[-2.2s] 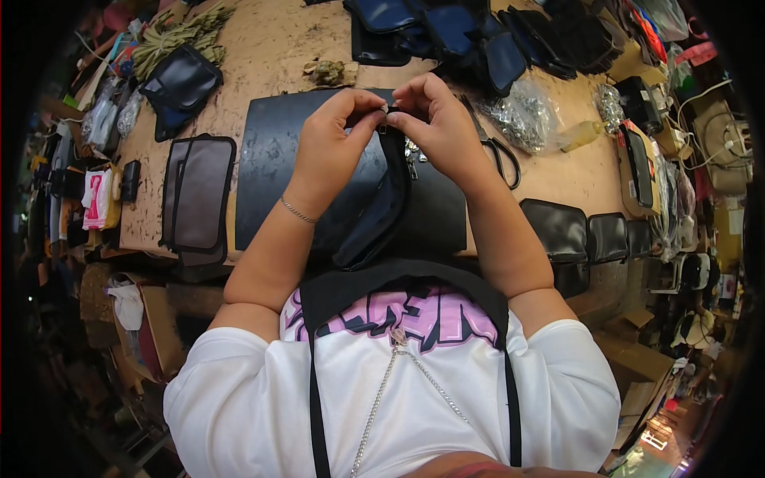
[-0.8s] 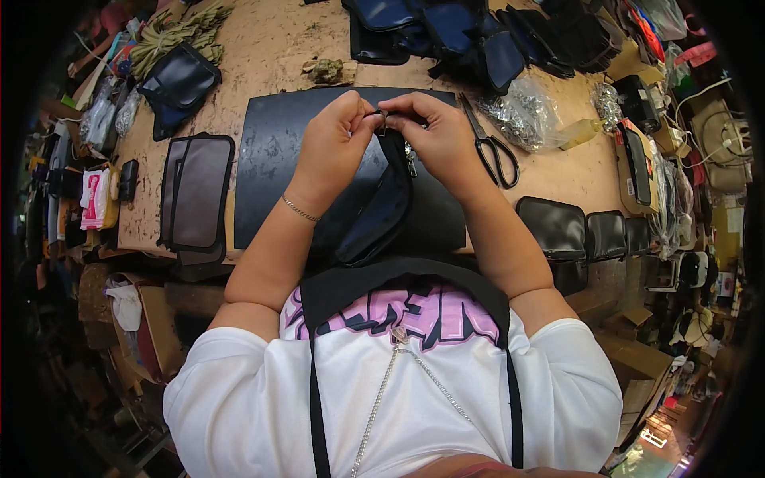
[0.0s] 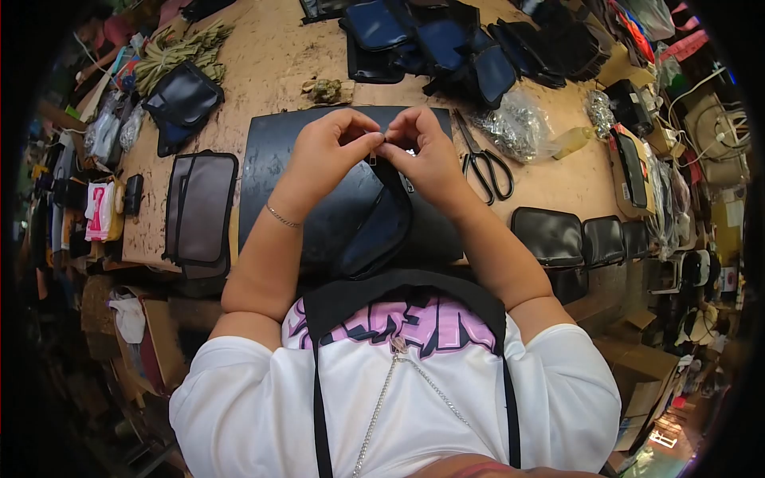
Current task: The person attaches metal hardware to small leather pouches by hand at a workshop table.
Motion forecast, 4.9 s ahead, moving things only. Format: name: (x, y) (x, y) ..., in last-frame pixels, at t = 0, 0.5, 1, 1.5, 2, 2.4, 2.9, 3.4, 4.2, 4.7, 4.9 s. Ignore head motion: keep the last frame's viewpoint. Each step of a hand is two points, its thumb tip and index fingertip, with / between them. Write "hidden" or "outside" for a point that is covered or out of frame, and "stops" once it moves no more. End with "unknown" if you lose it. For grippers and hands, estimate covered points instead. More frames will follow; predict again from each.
navy leather zip pouch: (380, 222) (382, 224) (382, 227) (379, 231) (359, 197) (424, 113) (440, 35) stops
navy leather zip pouch: hidden hidden hidden hidden hidden hidden hidden hidden (366, 152) (359, 156) (377, 168)
black leather zip pouch: (184, 97) (184, 97) (184, 97) (184, 97) (184, 97) (184, 97) (183, 96) (191, 97) (259, 136) (257, 167) (257, 167)
stack of navy leather pouches: (176, 127) (176, 127) (176, 127) (176, 127) (176, 127) (176, 127) (184, 120) (193, 120) (258, 179) (236, 208) (236, 208)
silver zipper slider: (374, 155) (380, 159) (385, 163) (390, 166) (374, 203) hidden hidden hidden hidden hidden hidden
left hand: (375, 136)/(370, 135) (371, 144)/(371, 144) (388, 135)/(390, 133) (388, 143)/(390, 147) (335, 96)/(343, 107) (317, 77)/(323, 71) (181, 112)/(151, 146) (186, 116)/(180, 129) (247, 161)/(236, 120) (318, 171)/(335, 140) (307, 178)/(331, 172)
right hand: (382, 143)/(387, 122) (371, 157)/(371, 146) (392, 166)/(397, 154) (394, 178)/(408, 155) (378, 217)/(390, 217) (463, 112)/(454, 80) (424, 130)/(428, 95) (415, 149)/(422, 126) (416, 150)/(423, 127) (427, 139)/(434, 114) (447, 123)/(440, 100)

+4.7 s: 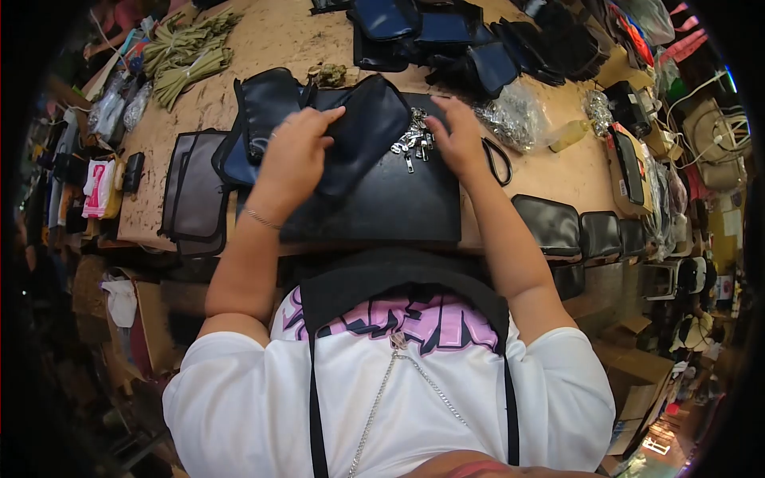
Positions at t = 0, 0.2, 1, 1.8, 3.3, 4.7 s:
navy leather zip pouch: (361, 134) (379, 140) (363, 188) (352, 184) (378, 197) (376, 209)
left hand: (321, 142)/(340, 112) (312, 139)/(336, 131) (323, 137)/(326, 132) (355, 103)/(364, 110) (411, 132)/(412, 124) (421, 135)/(412, 120)
right hand: (428, 121)/(436, 98) (449, 98)/(442, 79) (405, 215)/(388, 171) (406, 157)/(405, 149) (435, 141)/(435, 129) (441, 134)/(439, 124)

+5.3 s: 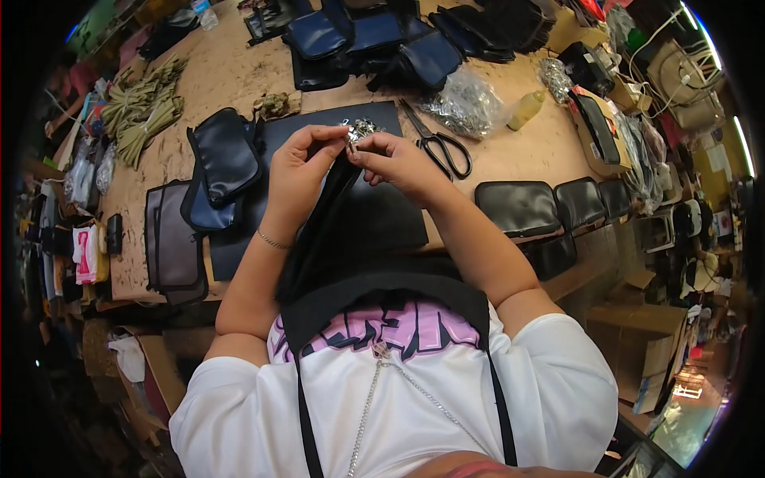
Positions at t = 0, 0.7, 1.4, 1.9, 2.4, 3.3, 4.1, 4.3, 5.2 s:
navy leather zip pouch: (323, 221) (304, 222) (294, 236) (294, 234) (292, 236) (303, 238) (301, 238) (301, 240) (291, 236)
silver zipper slider: (351, 145) (327, 152) (313, 160) (312, 155) (308, 161) (323, 172) (321, 157) (321, 159) (293, 147)
left hand: (338, 143)/(344, 132) (308, 143)/(313, 133) (305, 154)/(309, 145) (302, 154)/(306, 143) (299, 157)/(303, 148) (314, 168)/(319, 157) (313, 165)/(305, 165) (314, 163)/(301, 170) (285, 146)/(287, 131)
right hand: (352, 160)/(353, 155) (348, 162)/(344, 153) (318, 159)/(321, 150) (320, 157)/(317, 150) (312, 161)/(318, 156) (332, 172)/(338, 145) (328, 162)/(324, 146) stops

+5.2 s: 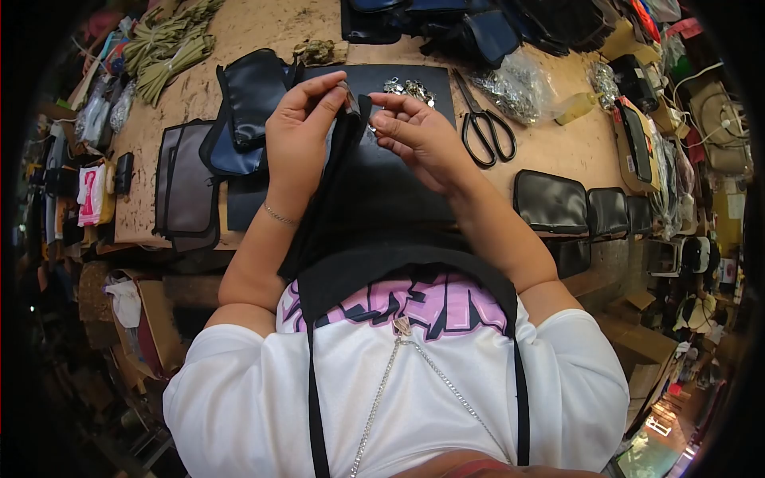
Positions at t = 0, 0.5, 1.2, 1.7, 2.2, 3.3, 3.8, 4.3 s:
navy leather zip pouch: (329, 191) (377, 160) (365, 158) (360, 162) (361, 162) (369, 164) (371, 168) (370, 173)
silver zipper slider: (347, 93) (353, 61) (339, 63) (328, 69) (324, 73) (340, 76) (340, 92) (335, 101)
left hand: (338, 91)/(341, 76) (346, 61)/(346, 49) (327, 61)/(336, 51) (320, 68)/(325, 55) (315, 70)/(319, 58) (333, 77)/(304, 80) (332, 82)/(307, 88) (331, 81)/(330, 77)
right hand: (378, 117)/(375, 103) (378, 73)/(382, 67) (355, 67)/(348, 61) (334, 68)/(337, 65) (330, 73)/(335, 71) (344, 75)/(341, 56) (348, 84)/(345, 78) (336, 96)/(343, 71)

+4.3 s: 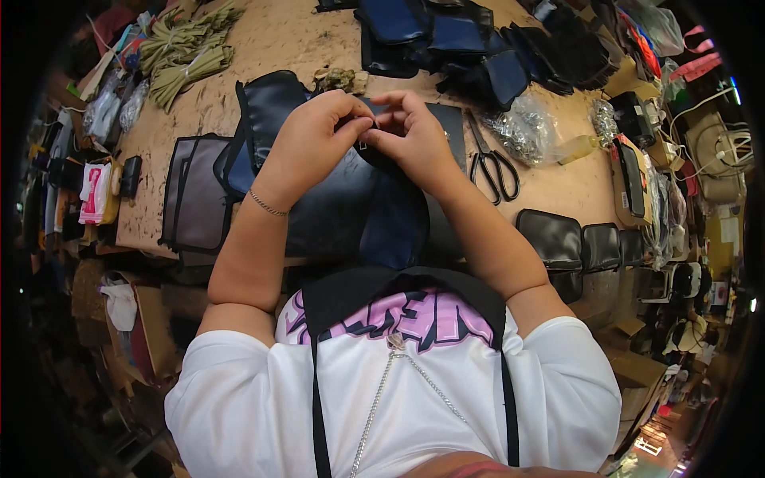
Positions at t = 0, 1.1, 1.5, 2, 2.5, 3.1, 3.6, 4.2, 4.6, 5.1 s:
navy leather zip pouch: (392, 213) (386, 208) (389, 210) (372, 186) (400, 207) (345, 170) (552, 22) (447, 47) stops
black leather zip pouch: (270, 114) (270, 114) (270, 114) (270, 114) (270, 114) (270, 114) (280, 116) (281, 94) (407, 170) (418, 237)
silver zipper slider: (363, 141) (390, 138) (386, 148) (380, 162) (387, 149) (366, 206) hidden hidden hidden hidden
left hand: (363, 121)/(362, 118) (377, 128)/(374, 131) (373, 123)/(373, 132) (324, 75)/(332, 83) (384, 124)/(382, 139) (308, 68)/(323, 73) (257, 116)/(232, 112) (281, 97)/(274, 96) (362, 149)/(363, 136) (442, 201)/(462, 182)
right hand: (364, 135)/(372, 110) (382, 143)/(401, 123) (388, 160)/(384, 139) (385, 169)/(393, 162) (389, 158)/(393, 138) (385, 216)/(382, 193) (574, 25)/(586, 5) (456, 111)/(446, 111) (443, 164)/(433, 136) (417, 183)/(404, 141)

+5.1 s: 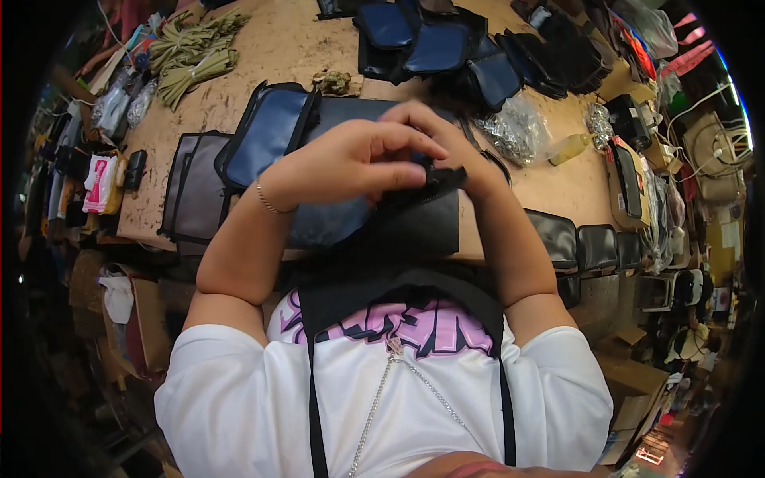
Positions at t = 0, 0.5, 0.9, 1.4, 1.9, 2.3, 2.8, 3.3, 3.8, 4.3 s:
black leather zip pouch: (394, 213) (367, 184) (384, 188) (397, 190) (400, 187) (396, 188) (357, 186) (350, 185) (354, 186) (363, 194)
silver zipper slider: hidden hidden hidden hidden hidden hidden (431, 145) (441, 134) (412, 122) (399, 116)
left hand: (418, 179)/(439, 163) (398, 150)/(413, 142) (368, 110)/(353, 112) (373, 128)/(364, 130) (373, 106)/(370, 84) (365, 104)/(373, 97) (368, 96)/(371, 99) (359, 107)/(358, 105) (375, 102)/(372, 97) (396, 126)/(394, 117)
right hand: (400, 169)/(388, 130) (401, 123)/(379, 126) (385, 174)/(380, 142) (392, 170)/(390, 153) (385, 156)/(389, 142) (371, 147)/(373, 138) (433, 146)/(438, 140) (447, 133)/(447, 130) (416, 120)/(417, 113) (400, 116)/(399, 111)

